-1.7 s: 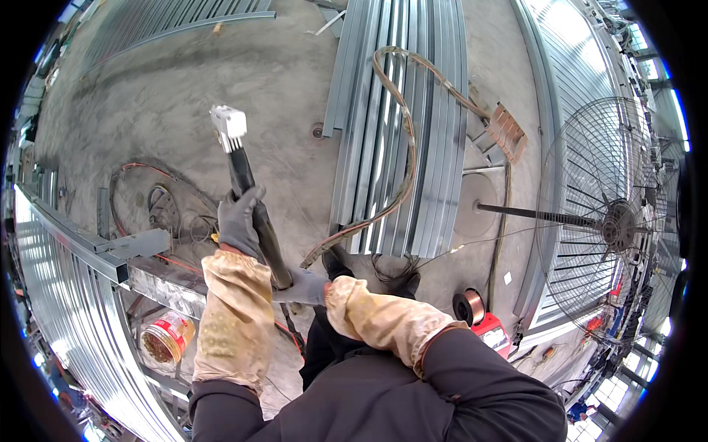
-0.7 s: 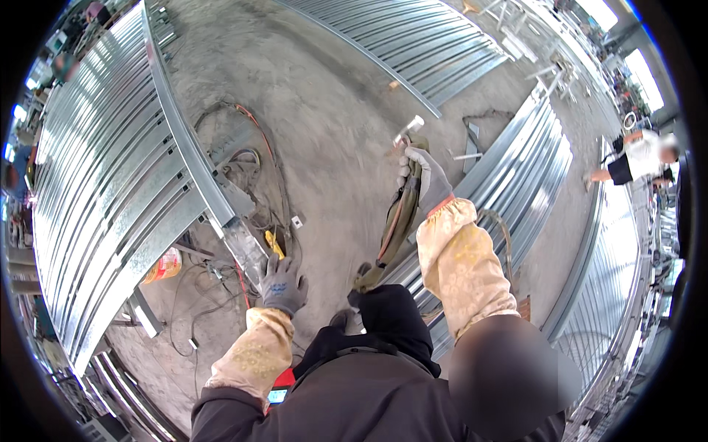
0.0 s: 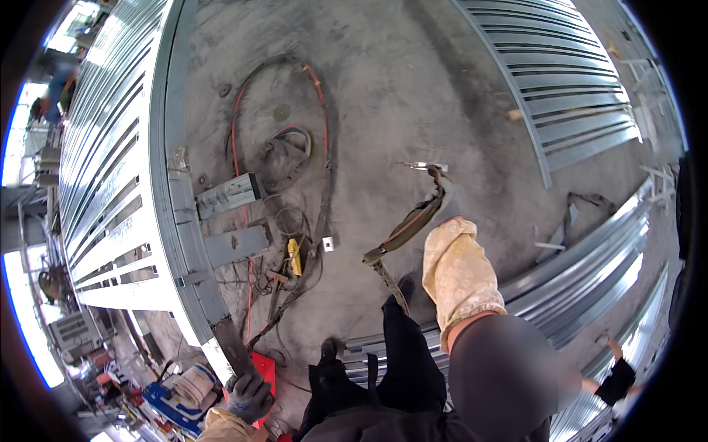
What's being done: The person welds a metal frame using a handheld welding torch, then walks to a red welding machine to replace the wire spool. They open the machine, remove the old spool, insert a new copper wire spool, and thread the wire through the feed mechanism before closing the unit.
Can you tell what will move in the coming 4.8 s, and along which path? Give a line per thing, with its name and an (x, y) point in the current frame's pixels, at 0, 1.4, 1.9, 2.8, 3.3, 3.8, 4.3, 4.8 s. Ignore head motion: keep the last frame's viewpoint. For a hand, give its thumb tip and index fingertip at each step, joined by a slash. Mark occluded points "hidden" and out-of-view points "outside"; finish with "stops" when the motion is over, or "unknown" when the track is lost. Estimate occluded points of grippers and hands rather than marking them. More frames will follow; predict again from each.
left hand: (270, 398)/(268, 389) (269, 399)/(260, 392) (242, 428)/(244, 416) outside outside outside outside outside
right hand: (441, 176)/(436, 178) (286, 383)/(288, 362) (232, 386)/(227, 373) (238, 422)/(236, 415) outside outside outside outside

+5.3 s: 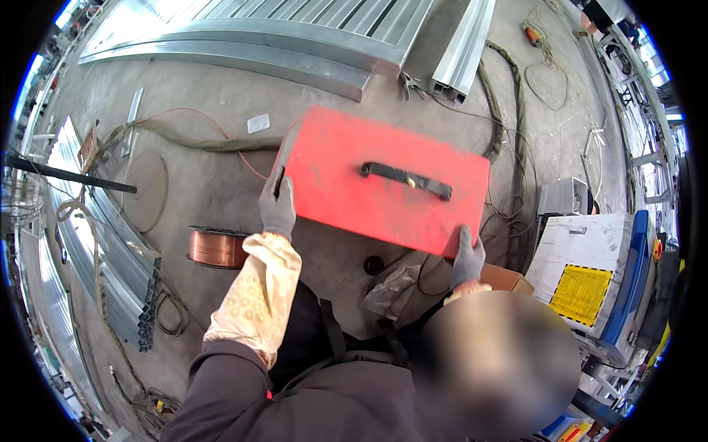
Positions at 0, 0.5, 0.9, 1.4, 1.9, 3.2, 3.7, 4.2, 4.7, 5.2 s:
red wire feeder machine with hinged side door: (384, 185) (382, 159) (383, 157) (378, 156) (382, 166) (381, 186) (383, 186) (377, 170) (377, 160) (376, 149)
left hand: (284, 179)/(281, 168) (288, 166)/(282, 157) (290, 234)/(293, 231) (299, 215)/(286, 205) (320, 268)/(321, 271) (417, 356)/(415, 333) (323, 198)/(339, 170) (312, 136)/(341, 113) (315, 118)/(340, 96) (309, 104)/(333, 85)
right hand: (467, 227)/(465, 224) (469, 177)/(469, 182) (478, 176)/(478, 184) (474, 175)/(472, 184) (474, 183)/(476, 186) (449, 268)/(454, 259) (460, 265)/(461, 258) (491, 222)/(490, 219) (509, 202)/(512, 193) (516, 179)/(523, 171)

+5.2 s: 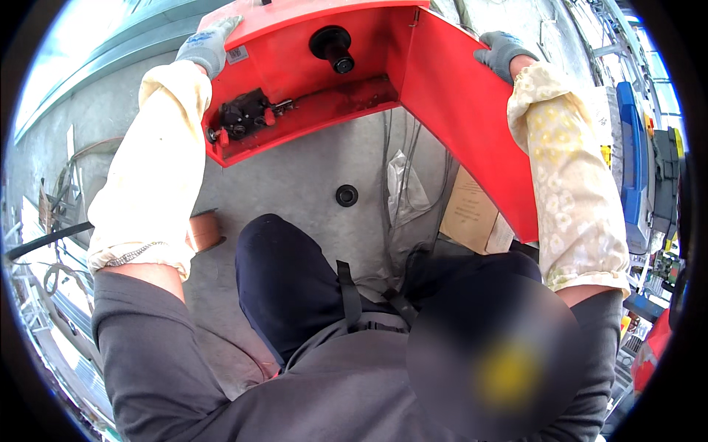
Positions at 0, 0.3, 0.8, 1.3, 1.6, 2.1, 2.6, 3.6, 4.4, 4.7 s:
red wire feeder machine with hinged side door: (308, 69) (309, 67) (309, 88) (305, 85) (308, 86) (314, 87) (304, 86) (298, 90) stops
copper wire spool with black flanges: (204, 231) (204, 231) (204, 231) (204, 231) (204, 231) (204, 231) (204, 231) (204, 231) (224, 222) (262, 222)
left hand: (216, 45)/(237, 16) (213, 45)/(239, 19) (211, 72)/(232, 44) (209, 58)/(225, 30) (217, 70)/(225, 41) (225, 88)/(231, 55) (215, 98)/(211, 66) (153, 255)/(155, 251) (246, 237)/(244, 229) (264, 263)/(260, 249)
right hand: (476, 52)/(481, 44) (469, 53)/(478, 48) (490, 86)/(496, 71) (477, 49)/(487, 33) (476, 69)/(486, 49) (484, 98)/(488, 69) (346, 92)/(340, 108) (354, 80)/(348, 98) (257, 208)/(260, 181) (259, 210)/(265, 188)

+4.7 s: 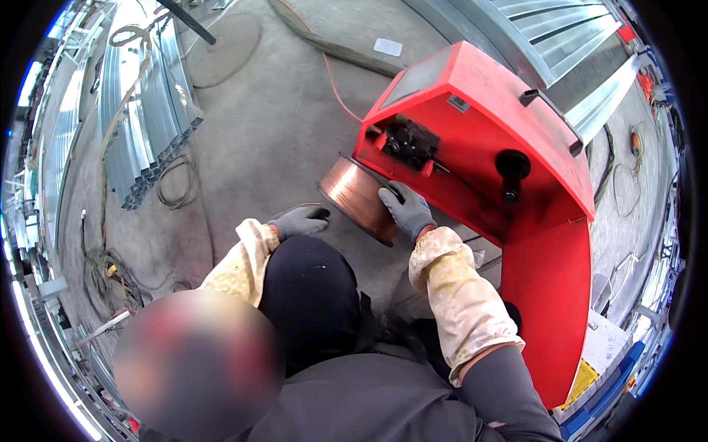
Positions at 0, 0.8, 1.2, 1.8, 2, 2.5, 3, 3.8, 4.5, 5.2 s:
copper wire spool with black flanges: (360, 199) (374, 212) (378, 209) (399, 206) (392, 209) (371, 217) (409, 238) (409, 241) (430, 255) (512, 221)
left hand: (327, 228)/(330, 214) (340, 175)/(351, 167) (305, 250)/(309, 240) (363, 217)/(361, 187) (372, 208)/(378, 179) (355, 211)/(366, 185) (372, 222)/(393, 199) (374, 237)/(394, 211) (409, 246)/(413, 230) (493, 212)/(486, 202)
right hand: (379, 193)/(391, 181) (383, 203)/(391, 194) (389, 226)/(412, 210) (371, 278)/(364, 281) (376, 273)/(358, 276) (380, 256)/(362, 239) (425, 273)/(417, 254) (421, 281)/(412, 258) (442, 296)/(429, 274) (523, 266)/(510, 250)

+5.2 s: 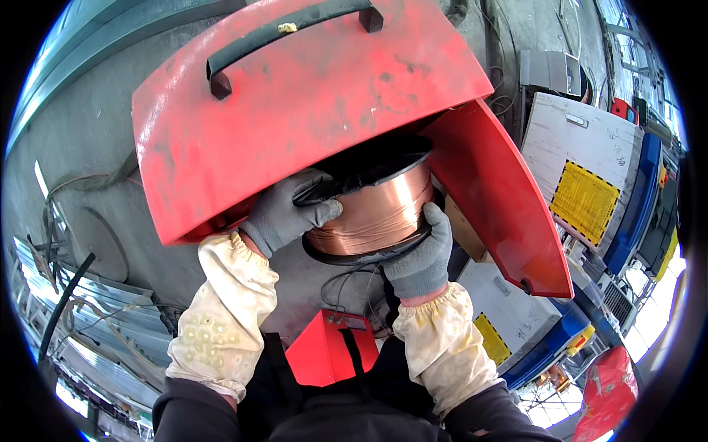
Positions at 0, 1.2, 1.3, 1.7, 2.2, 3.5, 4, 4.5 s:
copper wire spool with black flanges: (367, 202) (340, 159) (333, 162) (336, 155) (339, 145) (349, 136) stops
black round spool retaining cap: (342, 194) (342, 194) (342, 194) (342, 194) (342, 194) (342, 194) (337, 193) (382, 142)
left hand: (338, 216)/(331, 189) (280, 121)/(271, 102) (278, 119)/(270, 102) (278, 144)/(271, 130) (275, 211)/(298, 133) (269, 150)/(292, 85) (270, 149)/(290, 81) (276, 145)/(293, 78)
right hand: (429, 209)/(405, 193) (398, 138)/(387, 124) (395, 125)/(382, 109) (400, 98)/(378, 86) (399, 111)/(376, 96) (455, 255)/(455, 231) (333, 193)/(343, 179) (380, 136)/(384, 131)

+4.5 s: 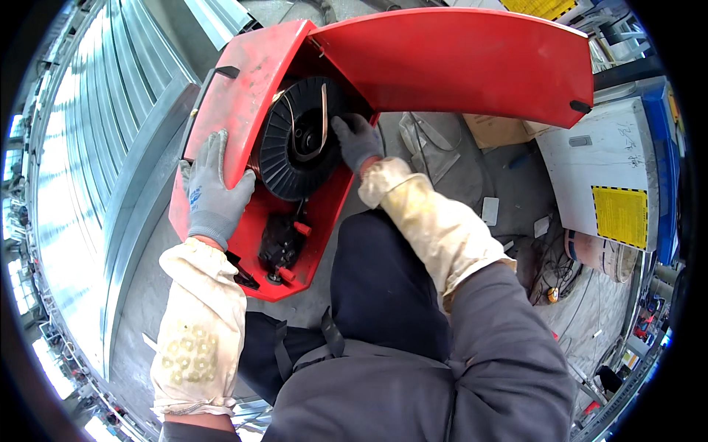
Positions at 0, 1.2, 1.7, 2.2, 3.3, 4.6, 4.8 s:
black round spool retaining cap: (345, 125) (317, 139) (313, 129) (309, 130) (315, 133) (317, 122) (317, 122)
right hand: (334, 122)/(342, 118) (303, 150)/(323, 131) (305, 136)/(318, 121) (303, 135)/(323, 125) (328, 133)/(323, 120) (304, 157)/(327, 142) (309, 213)/(321, 211)

